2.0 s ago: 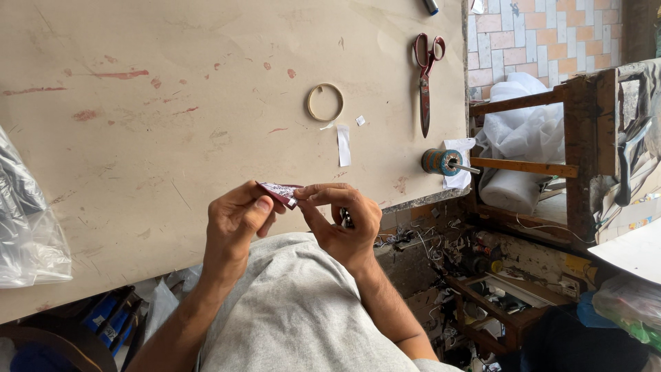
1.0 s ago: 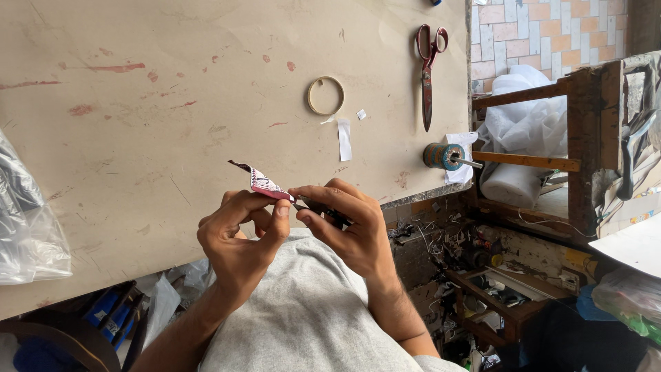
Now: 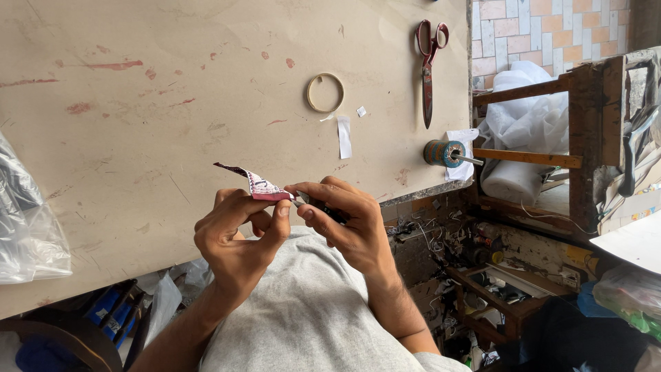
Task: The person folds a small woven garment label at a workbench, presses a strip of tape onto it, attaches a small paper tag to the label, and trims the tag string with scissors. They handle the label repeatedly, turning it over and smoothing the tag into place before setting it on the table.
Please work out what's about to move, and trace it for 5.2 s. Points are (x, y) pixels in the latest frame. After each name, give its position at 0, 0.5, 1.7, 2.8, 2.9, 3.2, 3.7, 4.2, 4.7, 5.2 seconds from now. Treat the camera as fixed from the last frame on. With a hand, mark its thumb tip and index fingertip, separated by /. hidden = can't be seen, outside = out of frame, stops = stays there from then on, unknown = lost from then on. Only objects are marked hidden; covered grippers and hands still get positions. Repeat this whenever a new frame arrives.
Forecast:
maroon woven garment label: (260, 186) (259, 187) (258, 186) (253, 180) (251, 179) (246, 169) (272, 183) (275, 189) (292, 193) (282, 203)
green-handled thread snips: (322, 209) (322, 208) (315, 213) (307, 226) (306, 222) (312, 218) (323, 204) (322, 199) (361, 170) (376, 151)
long thin white tape backing strip: hidden hidden hidden hidden hidden hidden hidden hidden (322, 185) (343, 161)
left hand: (285, 204)/(281, 203) (284, 204)/(279, 203) (280, 206)/(275, 206) (278, 208)/(268, 203) (275, 206)/(267, 201) (263, 196)/(258, 198) (283, 208)/(280, 202) (286, 218)/(283, 210) (285, 226)/(282, 217) (283, 227)/(280, 217)
right hand: (298, 211)/(293, 185) (298, 210)/(291, 186) (291, 218)/(285, 189) (282, 217)/(282, 191) (281, 218)/(280, 190) (285, 220)/(286, 194) (290, 208)/(293, 200) (302, 207)/(300, 201) (339, 175)/(340, 174) (363, 158)/(364, 160)

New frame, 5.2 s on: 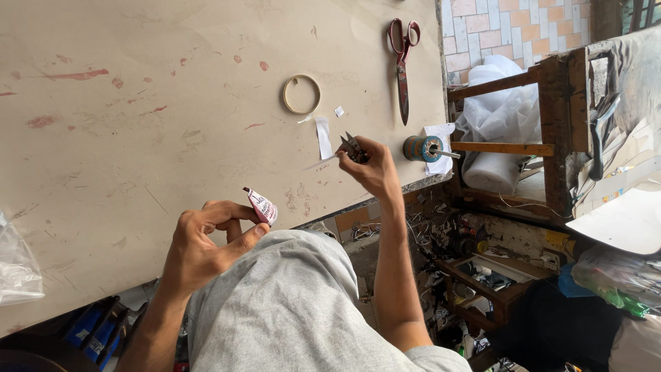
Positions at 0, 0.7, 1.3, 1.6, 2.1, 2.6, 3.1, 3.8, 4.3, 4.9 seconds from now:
maroon woven garment label: (262, 207) (250, 193) (244, 179) (244, 180) (253, 169) (264, 166) (250, 176) (235, 175) stops
white printed care tag: (323, 137) (323, 137) (323, 137) (323, 137) (323, 137) (323, 137) (323, 137) (321, 139) (289, 173) (275, 177)
green-handled thread snips: (355, 150) (379, 110) stops
long thin white tape backing strip: (323, 161) (344, 133) stops
left hand: (264, 231)/(261, 221) (237, 213)/(240, 207) (224, 194)/(217, 191) (235, 201)/(229, 193) (233, 187)/(228, 177) (256, 175)/(254, 172) (244, 181)/(245, 175) (238, 187)/(227, 187) (290, 180)/(288, 176) (271, 183)/(259, 161)
right hand: (342, 157)/(344, 158) (276, 175)/(255, 173) (271, 176)/(268, 168) (271, 183)/(267, 175) (278, 177)/(275, 170) (279, 195)/(286, 179) (270, 170)/(268, 162) (314, 150)/(323, 136) (301, 183)/(296, 177) (285, 198)/(279, 179)

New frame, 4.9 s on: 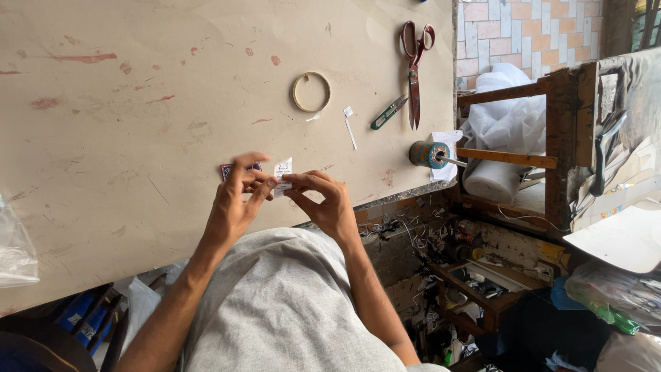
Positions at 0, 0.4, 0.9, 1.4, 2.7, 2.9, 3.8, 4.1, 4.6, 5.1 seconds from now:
maroon woven garment label: (238, 170) (238, 170) (238, 170) (238, 170) (247, 180) (256, 178) (263, 164) (259, 168) (260, 172) (264, 166)
white printed care tag: (282, 176) (291, 177) (279, 183) (279, 183) (302, 196) (291, 196) (277, 188) (281, 183) (285, 182) (276, 187)
left hand: (276, 181)/(265, 158) (277, 181)/(275, 175) (280, 185)/(277, 177) (274, 181)/(272, 173) (240, 186)/(232, 176) (253, 184)/(250, 176) (259, 173)/(258, 166) (254, 175)/(257, 168) (255, 180)/(260, 173) (260, 171)/(263, 167)
right hand: (289, 196)/(284, 178) (298, 195)/(297, 187) (288, 195)/(285, 184) (292, 188)/(288, 181) (315, 202)/(314, 197) (305, 201)/(303, 196) (294, 190)/(291, 186) (299, 188)/(295, 184) (301, 186)/(297, 182) (293, 189)/(289, 185)

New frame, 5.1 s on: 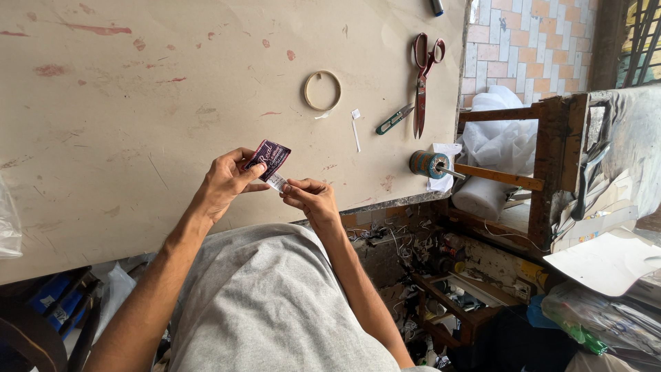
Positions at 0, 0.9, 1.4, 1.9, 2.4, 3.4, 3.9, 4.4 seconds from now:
maroon woven garment label: (268, 160) (270, 155) (271, 156) (269, 153) (276, 163) (285, 157) (254, 148) (252, 154)
white printed care tag: (277, 183) (280, 179) (279, 178) (277, 176) (280, 187) (277, 180) (250, 172) (248, 177)
left hand: (264, 165)/(265, 161) (265, 160)/(266, 155) (268, 166)/(267, 152) (267, 163)/(266, 152) (273, 173)/(263, 145) (268, 173)/(256, 155) (243, 160)/(231, 149) (232, 164)/(225, 164)
right hand: (292, 187)/(288, 182) (294, 184)/(291, 179) (294, 183)/(291, 179) (292, 182)/(289, 178) (293, 174)/(285, 168) (299, 166)/(292, 165) (275, 155)/(273, 155) (272, 160)/(272, 160)

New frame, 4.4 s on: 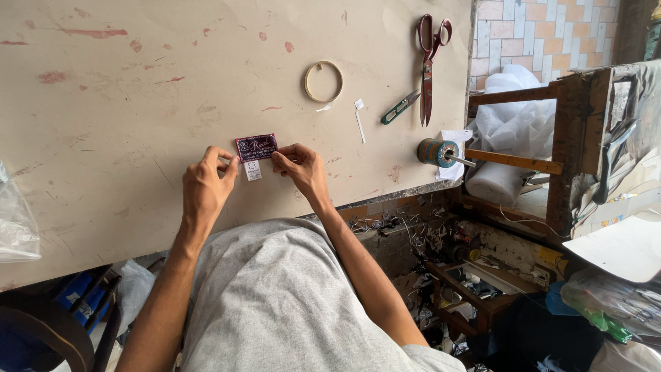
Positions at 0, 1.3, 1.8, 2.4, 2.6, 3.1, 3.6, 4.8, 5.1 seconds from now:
maroon woven garment label: (256, 148) (260, 167) (261, 173) (263, 172) (263, 173) (263, 172) (264, 171) (252, 170) (264, 168)
white printed care tag: (253, 170) (286, 159) (289, 164) (292, 166) (291, 167) (291, 166) (294, 165) (284, 172) (289, 166)
left hand: (237, 158)/(229, 158) (258, 170)/(259, 164) (266, 172)/(260, 171) (273, 169)/(268, 160) (274, 169)/(270, 163) (274, 166)/(272, 161) (275, 168)/(274, 158) (271, 165)/(268, 162) (269, 174)/(248, 138)
right hand: (276, 152)/(277, 153) (293, 162)/(289, 148) (290, 169)/(288, 165) (290, 170)/(290, 166) (291, 170)/(290, 168) (290, 170)/(289, 166) (290, 170)/(291, 166) (279, 178)/(279, 172) (293, 169)/(295, 164)

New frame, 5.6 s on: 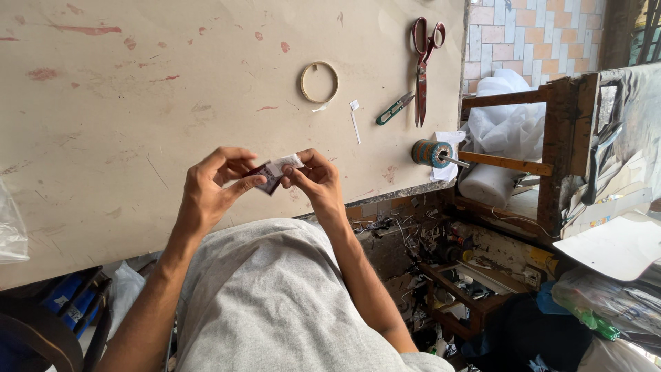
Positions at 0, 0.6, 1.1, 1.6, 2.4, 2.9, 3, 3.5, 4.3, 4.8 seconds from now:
maroon woven garment label: (266, 178) (281, 160) (265, 149) (247, 146) (247, 146) (247, 146) (247, 146) (247, 146) (250, 146) (263, 165)
white printed care tag: (286, 164) (275, 190) (269, 176) (243, 165) (243, 165) (243, 165) (243, 165) (243, 165) (249, 173) (269, 190)
tiny white square tag: (354, 104) (354, 104) (354, 104) (354, 104) (307, 143) (278, 167) (277, 171) (272, 183) (276, 175) (287, 177)
left hand: (261, 181)/(253, 159) (252, 160)/(242, 136) (250, 153)/(234, 129) (234, 160)/(231, 144) (223, 170)/(225, 152) (273, 170)/(276, 161) (274, 177)/(277, 171) (264, 180)/(264, 174) (255, 159)/(245, 126) (265, 172)/(263, 155)
right hand: (288, 168)/(289, 167) (281, 197)/(276, 186) (287, 179)/(299, 155) (302, 167)/(315, 155) (353, 103)/(359, 102) (287, 173)/(285, 165) (279, 184)/(280, 176) (275, 186)/(275, 180) (285, 176)/(284, 176) (294, 178)/(292, 174)

